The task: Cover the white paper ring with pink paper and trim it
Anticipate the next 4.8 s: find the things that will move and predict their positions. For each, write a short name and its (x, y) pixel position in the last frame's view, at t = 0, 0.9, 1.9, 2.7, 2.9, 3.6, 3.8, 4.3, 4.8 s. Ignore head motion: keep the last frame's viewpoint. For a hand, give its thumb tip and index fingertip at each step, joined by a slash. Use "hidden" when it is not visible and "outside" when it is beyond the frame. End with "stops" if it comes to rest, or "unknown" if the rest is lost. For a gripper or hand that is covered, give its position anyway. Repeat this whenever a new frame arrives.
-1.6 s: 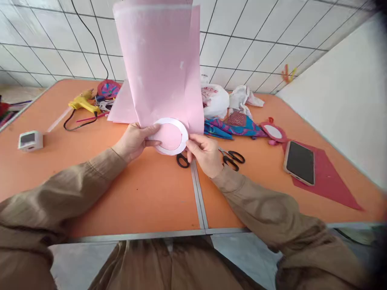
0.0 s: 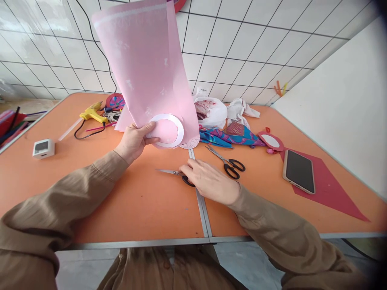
pink paper sheet with white paper ring: (151, 74) (147, 72) (154, 73) (153, 78) (161, 80) (169, 84) (174, 84) stops
black-handled scissors: (183, 174) (207, 151) (202, 151) (200, 154) stops
left hand: (157, 123)/(154, 118) (155, 122)/(153, 118) (158, 125)/(155, 120) (159, 126)/(158, 121) (164, 130)/(162, 127) (167, 133)/(166, 132) (169, 134)/(167, 132) stops
right hand: (196, 175)/(183, 174) (206, 161)/(197, 151) (204, 158)/(193, 154) (202, 160)/(191, 157) (202, 160)/(190, 155) (200, 161)/(189, 153) (200, 162)/(190, 155) (200, 162)/(194, 158) (201, 164)/(192, 158)

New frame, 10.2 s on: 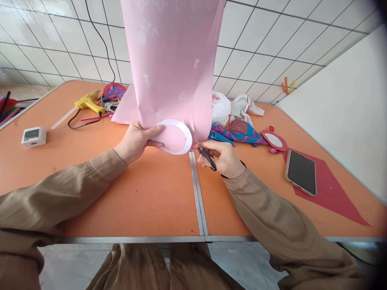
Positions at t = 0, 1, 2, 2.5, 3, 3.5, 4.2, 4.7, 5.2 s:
pink paper sheet with white paper ring: (173, 71) (177, 72) (180, 73) (183, 74) (189, 77) (194, 77) stops
left hand: (168, 126)/(166, 123) (167, 126)/(167, 123) (166, 127)/(165, 123) (166, 127)/(165, 124) (169, 129)/(168, 127) (172, 131)/(169, 130) stops
right hand: (192, 160)/(191, 151) (197, 161)/(194, 151) (196, 162)/(193, 152) (196, 163)/(193, 153) (201, 161)/(195, 154) (203, 161)/(194, 155) (202, 163)/(194, 155) (196, 165)/(195, 155) (197, 163)/(196, 158)

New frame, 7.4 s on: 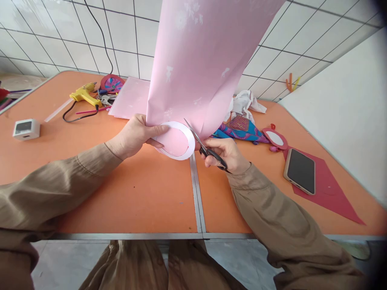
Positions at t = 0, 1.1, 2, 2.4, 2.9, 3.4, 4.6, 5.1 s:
pink paper sheet with white paper ring: (199, 69) (198, 70) (201, 71) (202, 73) (204, 74) (206, 77) (215, 82) (212, 79)
left hand: (172, 129)/(171, 126) (172, 129)/(171, 127) (172, 128)/(170, 127) (172, 129)/(170, 128) (171, 130)/(169, 128) (170, 132)/(168, 128) (174, 135)/(173, 134) (174, 136)/(173, 134)
right hand: (203, 159)/(196, 153) (198, 162)/(194, 154) (198, 163)/(194, 154) (198, 163)/(196, 155) (198, 165)/(198, 157) (200, 167)/(201, 160) (205, 164)/(195, 159) (204, 165)/(194, 158)

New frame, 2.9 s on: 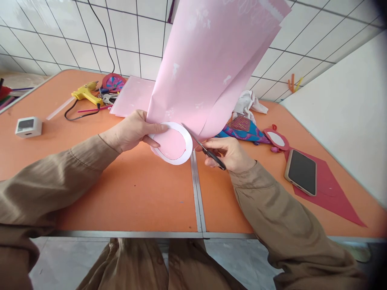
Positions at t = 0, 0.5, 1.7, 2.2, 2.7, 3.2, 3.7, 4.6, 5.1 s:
pink paper sheet with white paper ring: (206, 72) (208, 76) (217, 81) (214, 78) (218, 79) (218, 79) (219, 82) (220, 85) (219, 88)
left hand: (172, 129)/(170, 127) (171, 130)/(169, 127) (175, 134)/(174, 133) (175, 134)/(174, 133) (175, 134)/(174, 132) (175, 134)/(174, 133) (175, 136)/(174, 133) (174, 138)/(174, 135) (173, 138)/(174, 135)

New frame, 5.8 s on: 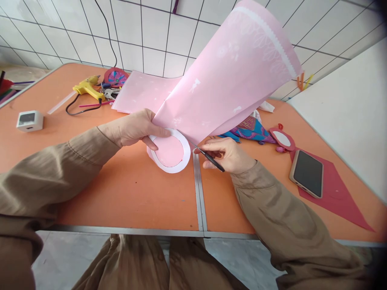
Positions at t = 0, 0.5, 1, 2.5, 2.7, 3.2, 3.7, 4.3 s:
pink paper sheet with white paper ring: (224, 85) (223, 87) (223, 89) (234, 84) (236, 84) (237, 86) (239, 86) (194, 57)
left hand: (174, 136)/(174, 134) (175, 135)/(174, 134) (173, 136)/(173, 135) (177, 138)/(179, 134) (178, 138)/(179, 135) (177, 139)/(179, 135) (178, 139)/(179, 137) (158, 111)/(161, 106)

